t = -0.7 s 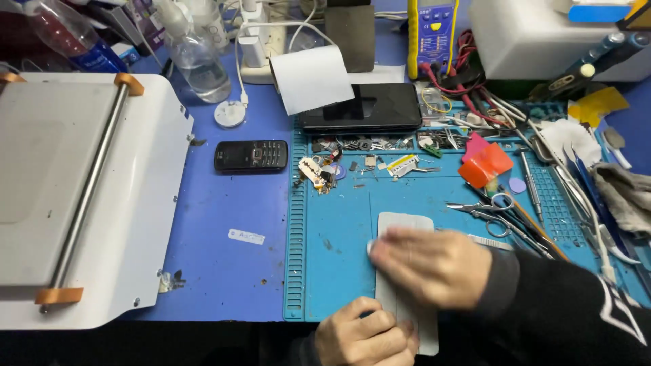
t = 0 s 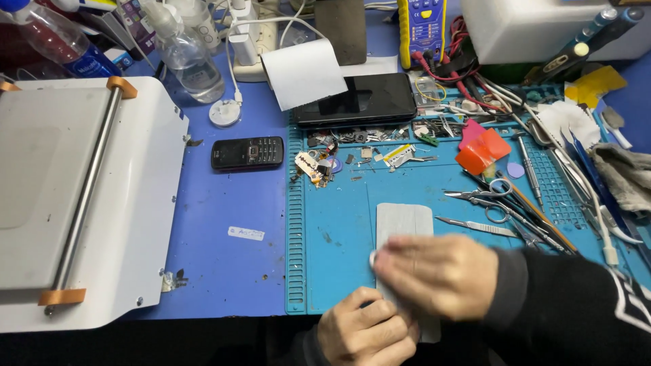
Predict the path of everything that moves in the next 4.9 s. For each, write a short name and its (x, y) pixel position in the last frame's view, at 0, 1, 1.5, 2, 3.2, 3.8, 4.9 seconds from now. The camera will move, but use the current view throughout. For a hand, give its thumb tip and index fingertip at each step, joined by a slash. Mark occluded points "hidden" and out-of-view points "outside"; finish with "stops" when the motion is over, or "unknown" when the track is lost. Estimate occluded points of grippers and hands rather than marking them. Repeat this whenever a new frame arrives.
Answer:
phone display panel with gray film and copper back: (407, 272) (391, 263) (393, 262) (390, 259) (393, 261) stops
small white round pad: (375, 259) (367, 208) (374, 216) (384, 219) (397, 280) (399, 284) (377, 261)
left hand: (399, 337)/(406, 331) (389, 326)/(389, 326) (389, 336)/(386, 336) (391, 323)/(388, 330) (391, 313)/(393, 324) (391, 312)/(394, 324) (392, 319)/(394, 322)
right hand: (411, 272)/(384, 247) (396, 240)/(370, 224) (400, 252)/(374, 235) (412, 253)/(384, 236) (431, 278)/(404, 262) (434, 280)/(409, 262) (417, 274)/(385, 249)

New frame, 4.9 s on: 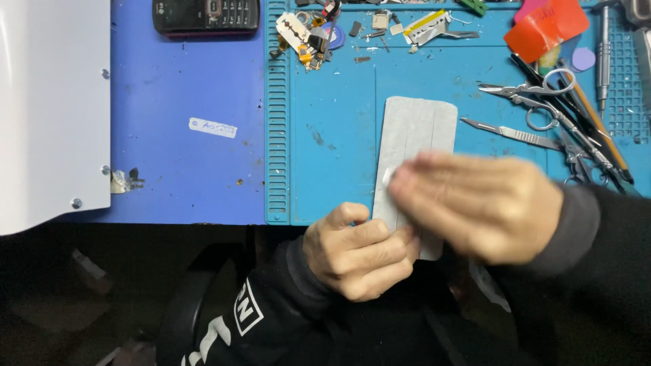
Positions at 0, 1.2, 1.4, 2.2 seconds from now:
phone display panel with gray film and copper back: (414, 177) (348, 128) (366, 134) (449, 190)
small white round pad: (390, 179) (447, 174) (432, 183) hidden
left hand: (399, 247)/(401, 250) (315, 176)/(283, 205) (292, 180)/(268, 202) (419, 212)/(439, 188)
right hand: (439, 197)/(404, 164) (461, 159)/(445, 158) (453, 157)/(434, 157) (536, 264)/(517, 204)

